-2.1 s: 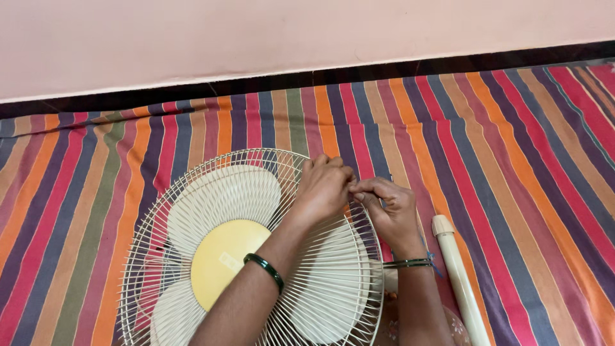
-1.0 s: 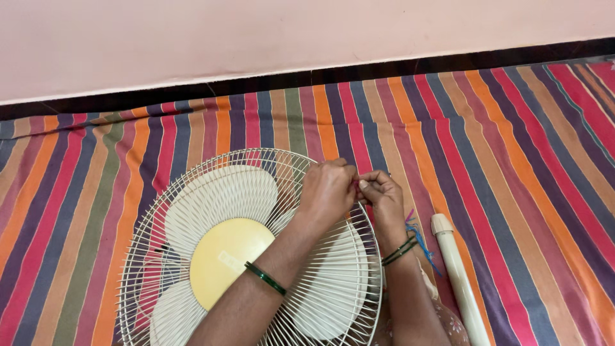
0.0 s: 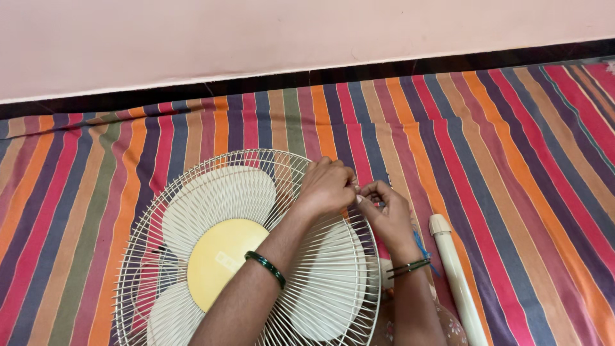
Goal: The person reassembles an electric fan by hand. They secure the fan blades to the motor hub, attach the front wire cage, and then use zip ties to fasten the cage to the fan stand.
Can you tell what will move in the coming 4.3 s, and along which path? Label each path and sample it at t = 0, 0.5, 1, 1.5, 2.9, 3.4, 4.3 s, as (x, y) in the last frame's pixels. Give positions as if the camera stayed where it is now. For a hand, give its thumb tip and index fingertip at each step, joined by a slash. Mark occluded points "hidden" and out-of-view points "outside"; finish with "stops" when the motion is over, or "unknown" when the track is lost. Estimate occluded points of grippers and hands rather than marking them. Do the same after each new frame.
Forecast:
left hand: (352, 191)/(350, 187) (351, 182)/(352, 181) (343, 189)/(345, 190) (343, 186)/(345, 186) (349, 176)/(356, 166) (354, 178)/(360, 175) (348, 191)/(363, 179)
right hand: (359, 201)/(361, 197) (369, 189)/(371, 188) (365, 199)/(365, 198) (362, 197)/(361, 199) (361, 205)/(356, 204) (363, 199)/(359, 194) (356, 201)/(352, 195)

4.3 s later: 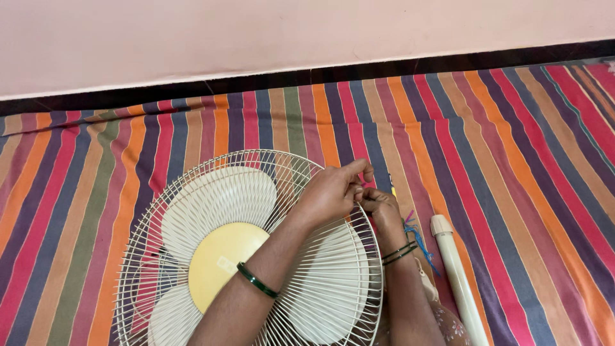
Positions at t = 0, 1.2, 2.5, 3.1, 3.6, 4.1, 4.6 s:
pink tie strip: (362, 183) (364, 190) (355, 192) (351, 188) (352, 194) hidden hidden
blue tie strip: (416, 236) (416, 236) (416, 236) (416, 236) (416, 236) (416, 236) (389, 222)
left hand: (352, 192)/(367, 180) (357, 178)/(365, 167) (338, 183)/(350, 174) (337, 177)/(348, 162) (352, 175)/(352, 136) (353, 178)/(353, 135) (356, 179)/(356, 143)
right hand: (358, 202)/(354, 196) (375, 197)/(369, 196) (365, 199)/(361, 200) (361, 198)/(356, 198) (420, 194)/(416, 188) (417, 218)/(412, 214) (415, 204)/(410, 201)

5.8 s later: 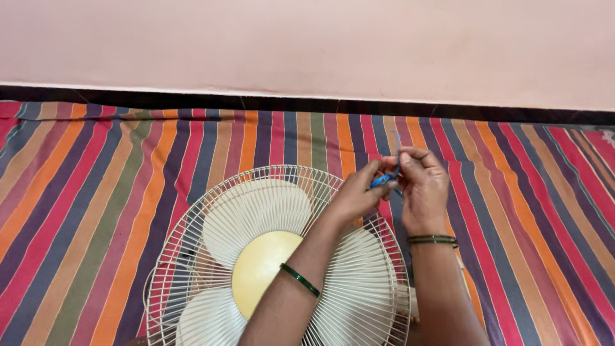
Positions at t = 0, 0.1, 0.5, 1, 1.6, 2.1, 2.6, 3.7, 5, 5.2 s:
blue tie strip: (386, 178) (380, 177) (347, 159) (289, 187) (279, 219) (271, 245) (267, 229) (277, 253) (263, 268) (250, 283)
left hand: (396, 185)/(390, 174) (385, 177)/(387, 173) (362, 157)/(367, 158) (300, 123)/(298, 128) (321, 201)/(333, 178) (306, 191)/(306, 191) (282, 178)/(284, 185) (309, 186)/(311, 203) (293, 178)/(299, 175) (319, 210)/(314, 184)
right hand: (405, 155)/(403, 150) (408, 157)/(399, 147) (369, 181)/(367, 165) (334, 188)/(326, 184) (322, 195)/(322, 196) (328, 187)/(323, 187) (327, 186)/(321, 184) (313, 194)/(313, 193) (323, 187)/(320, 187) (322, 188)/(319, 186)

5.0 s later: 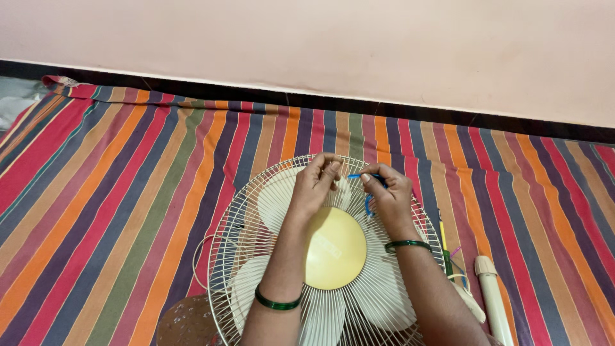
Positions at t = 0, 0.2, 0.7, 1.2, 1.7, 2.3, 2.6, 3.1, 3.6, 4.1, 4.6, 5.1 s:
cream electric fan with wire cage: (327, 251) (327, 251) (327, 251) (327, 251) (327, 251) (325, 259) (325, 255) (332, 254) (329, 248) (338, 246) stops
blue tie strip: (368, 186) (367, 187) (369, 186) (365, 200) (363, 187) (370, 275) outside (367, 344) (352, 336) (417, 200) (424, 199) (424, 203)
left hand: (341, 163)/(345, 162) (363, 193)/(360, 170) (349, 177)/(351, 172) (349, 179)/(350, 173) (370, 325)/(355, 269) outside/(356, 299) outside/(356, 287) outside/(357, 295) (308, 256)/(311, 230) (287, 202)/(254, 162) (279, 191)/(250, 172) (284, 188)/(254, 168)
right hand: (366, 175)/(363, 175) (365, 176)/(362, 174) (359, 180)/(358, 173) (357, 178)/(357, 176) (360, 173)/(359, 173) (362, 255)/(361, 253) (370, 343)/(368, 339) (360, 331)/(359, 323) (344, 314)/(347, 310) (423, 189)/(419, 186) (431, 189)/(428, 189) (432, 192)/(428, 191)

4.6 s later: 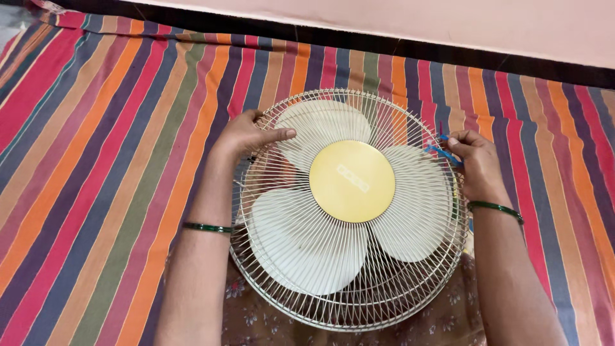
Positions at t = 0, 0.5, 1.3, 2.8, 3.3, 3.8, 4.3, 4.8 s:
blue tie strip: (443, 151) (443, 155) (427, 156) (427, 155) (425, 153) (425, 151) (400, 162) (375, 180)
left hand: (292, 136)/(259, 118) (297, 132)/(264, 113) (369, 311)/(402, 288) (349, 326)/(346, 273) (333, 324)/(268, 292) (304, 318)/(292, 298) (317, 314)/(311, 304) (315, 311)/(315, 274)
right hand: (452, 140)/(449, 140) (452, 143)/(448, 142) (433, 161)/(437, 158) (435, 160)/(437, 158) (434, 158)/(435, 158) (432, 155)/(434, 153) (406, 166)/(407, 162) (382, 184)/(384, 180)

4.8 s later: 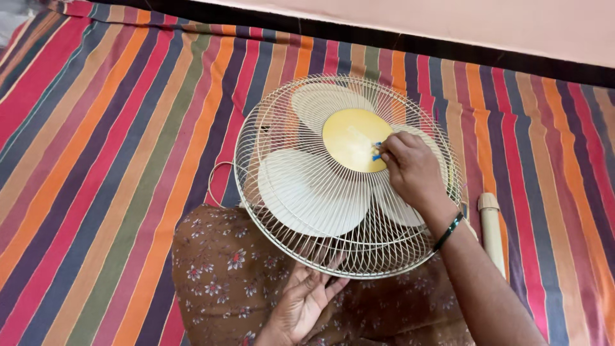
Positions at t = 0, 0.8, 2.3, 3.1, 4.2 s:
cream electric fan with wire cage: (354, 161) (351, 168) (354, 175) (350, 178) (357, 170)
blue tie strip: (378, 153) (429, 125) (419, 108) (411, 98) (382, 109)
left hand: (318, 271)/(319, 242) (301, 272)/(265, 245) (288, 275)/(269, 250) (285, 282)/(264, 264) (298, 252)/(283, 229)
right hand: (384, 157)/(386, 152) (432, 104)/(433, 101) (420, 102)/(419, 104) (414, 95)/(414, 100) (391, 95)/(389, 97)

